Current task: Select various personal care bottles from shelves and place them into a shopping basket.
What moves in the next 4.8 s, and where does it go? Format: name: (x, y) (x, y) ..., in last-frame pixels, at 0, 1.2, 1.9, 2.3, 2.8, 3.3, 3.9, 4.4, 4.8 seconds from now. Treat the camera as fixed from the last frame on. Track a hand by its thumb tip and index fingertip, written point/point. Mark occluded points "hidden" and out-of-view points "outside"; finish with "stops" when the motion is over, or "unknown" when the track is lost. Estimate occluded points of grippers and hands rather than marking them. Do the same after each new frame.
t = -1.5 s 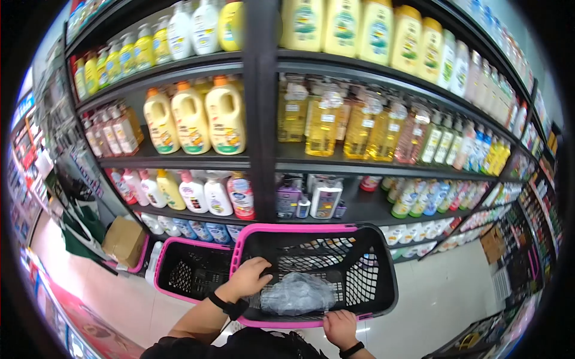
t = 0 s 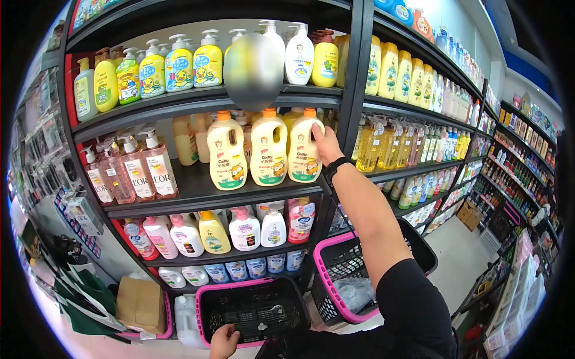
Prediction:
cream bottle with orange pump: (305, 149) (322, 249) (357, 266) (339, 278) (322, 286) (322, 287) (332, 275) stops
left hand: (237, 333)/(232, 327) (325, 263)/(311, 232) (344, 283)/(333, 267) (342, 302)/(329, 284) (343, 301)/(326, 284) (347, 299)/(325, 285) (322, 306)/(313, 299) (246, 311)/(245, 306) (225, 323)/(226, 321)
right hand: (313, 124)/(313, 129) (335, 223)/(328, 229) (366, 270)/(358, 260) (346, 283)/(344, 276) (331, 281)/(328, 281) (330, 281)/(327, 280) (361, 238)/(362, 239) (282, 137)/(285, 137) (281, 125)/(274, 134)

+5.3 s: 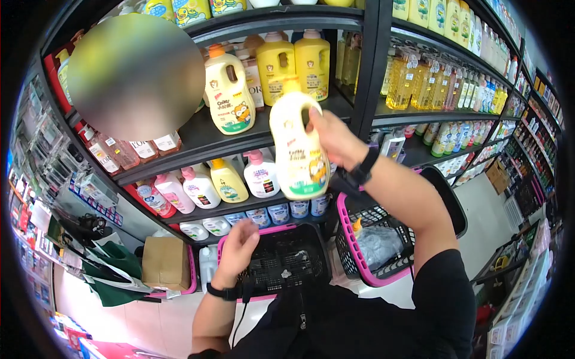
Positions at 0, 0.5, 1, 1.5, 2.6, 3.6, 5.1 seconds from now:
cream bottle with orange pump: (299, 144) (345, 209) (389, 220) (366, 249) (358, 241) stops
cream bottle with orange pump: (229, 92) (229, 92) (229, 92) (229, 92) (229, 92) (226, 93) (392, 204)
left hand: (256, 236)/(250, 219) (353, 234)/(336, 192) (355, 251)/(350, 231) (370, 266)/(347, 254) (365, 270)/(348, 265) (231, 273)/(233, 268) (364, 243)/(356, 208)
right hand: (310, 108)/(306, 127) (361, 196)/(349, 190) (396, 229)/(393, 216) (377, 254)/(370, 251) (370, 240)/(365, 237) (235, 67)/(239, 70) (388, 221)/(381, 206)

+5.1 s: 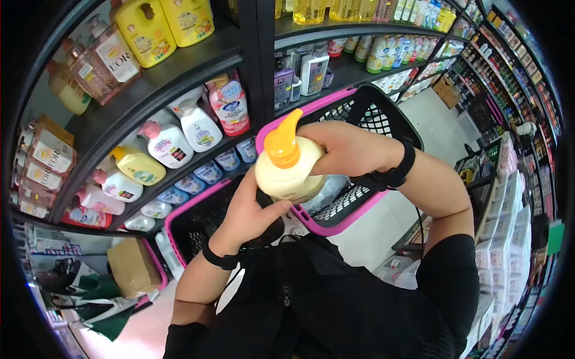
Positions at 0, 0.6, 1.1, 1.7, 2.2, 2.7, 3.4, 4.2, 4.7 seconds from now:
cream bottle with orange pump: (289, 168) (321, 197) (306, 198) stops
pink L'Oreal pump bottle: (51, 153) (51, 153) (51, 153) (51, 153) (51, 153) (50, 148) (93, 205) (281, 169) (337, 149)
left hand: (288, 203)/(267, 160) (301, 208)/(275, 186) (302, 208)/(274, 188) (303, 209)/(277, 187) (197, 237)/(188, 222) (153, 268)/(153, 260) (98, 242)/(77, 210) (283, 199)/(259, 164) (297, 199)/(286, 178)
right hand: (308, 175)/(295, 154) (336, 200)/(322, 197) (315, 207)/(309, 201) (329, 196)/(323, 188) (205, 122)/(202, 114) (43, 160)/(48, 133) (83, 226)/(78, 194) (299, 143)/(294, 124) (342, 141)/(340, 130)

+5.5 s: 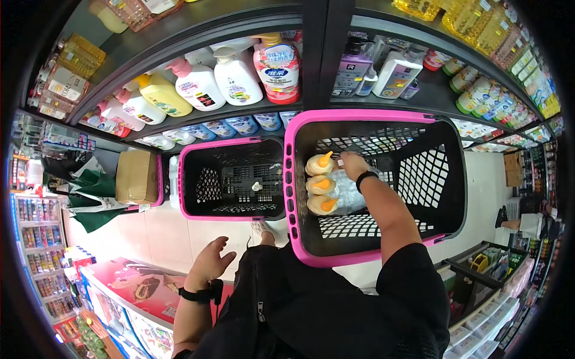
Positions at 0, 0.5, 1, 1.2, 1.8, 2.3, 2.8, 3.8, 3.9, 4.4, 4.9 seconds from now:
pink L'Oreal pump bottle: (66, 86) (66, 86) (66, 86) (66, 86) (65, 81) (66, 121) (133, 192) (360, 187) (358, 182) (340, 175) (340, 172)
left hand: (234, 254)/(225, 239) (231, 253)/(223, 238) (204, 228)/(203, 212) (178, 214)/(178, 197) (133, 214)/(135, 204) (106, 184)/(107, 174) (147, 209)/(146, 175) (247, 237)/(243, 214) (244, 242)/(240, 220) (237, 255)/(230, 237) (235, 250)/(230, 232)
right hand: (342, 166)/(345, 159) (342, 163)/(344, 153) (352, 131)/(355, 129) (223, 98)/(228, 94) (67, 93)/(75, 71) (71, 141)/(75, 114) (124, 207)/(128, 171) (366, 194)/(368, 179) (363, 191)/(363, 177) (346, 176)/(344, 172) (347, 175)/(344, 170)

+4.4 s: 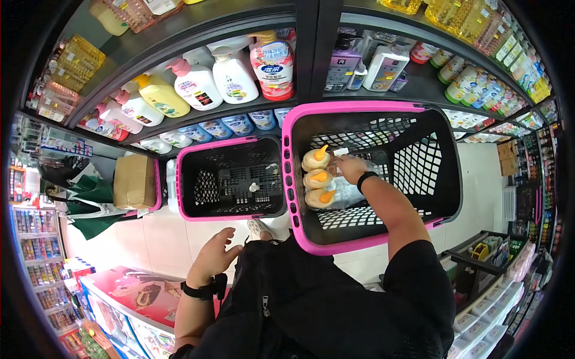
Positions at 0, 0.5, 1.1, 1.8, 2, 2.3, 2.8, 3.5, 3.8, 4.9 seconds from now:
clear pink bottle with silver pump: (58, 97) (58, 97) (58, 97) (59, 93) (58, 92) (58, 99) (81, 169) (232, 182) (351, 175) (338, 177)
left hand: (239, 248)/(232, 231) (238, 243)/(231, 226) (188, 215)/(188, 198) (131, 212)/(133, 206) (129, 208)/(132, 201) (122, 197)/(124, 189) (82, 188)/(84, 164) (240, 202)/(237, 157) (260, 211)/(261, 185) (250, 234)/(247, 215)
right hand: (342, 169)/(340, 164) (343, 167)/(340, 163) (212, 104)/(213, 100) (64, 105)/(69, 82) (62, 107)/(68, 88) (63, 115)/(67, 98) (94, 197)/(97, 172) (238, 201)/(231, 156) (361, 180)/(362, 158) (343, 186)/(339, 173)

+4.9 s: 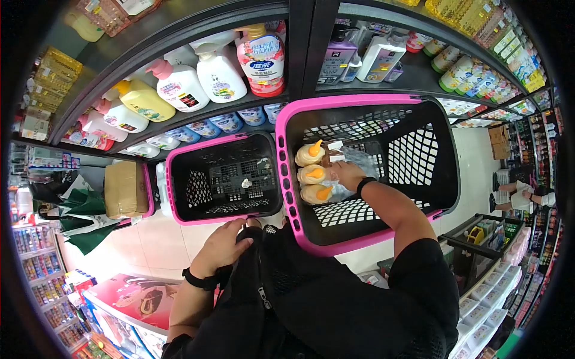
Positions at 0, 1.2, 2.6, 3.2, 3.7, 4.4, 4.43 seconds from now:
pink L'Oreal pump bottle: (34, 124) (34, 124) (99, 214) (316, 234) (382, 261) (341, 192) (341, 192)
left hand: (250, 242)/(244, 222) (131, 228)/(130, 216) (139, 227)/(136, 191) (287, 224)/(290, 189) (297, 223)/(300, 184) (221, 262)/(217, 268) (221, 264)/(218, 270)
right hand: (339, 180)/(334, 168) (55, 143)/(50, 128) (151, 231)/(151, 199) (328, 223)/(326, 202) (379, 233)/(386, 213) (352, 193)/(345, 192) (351, 192)/(346, 190)

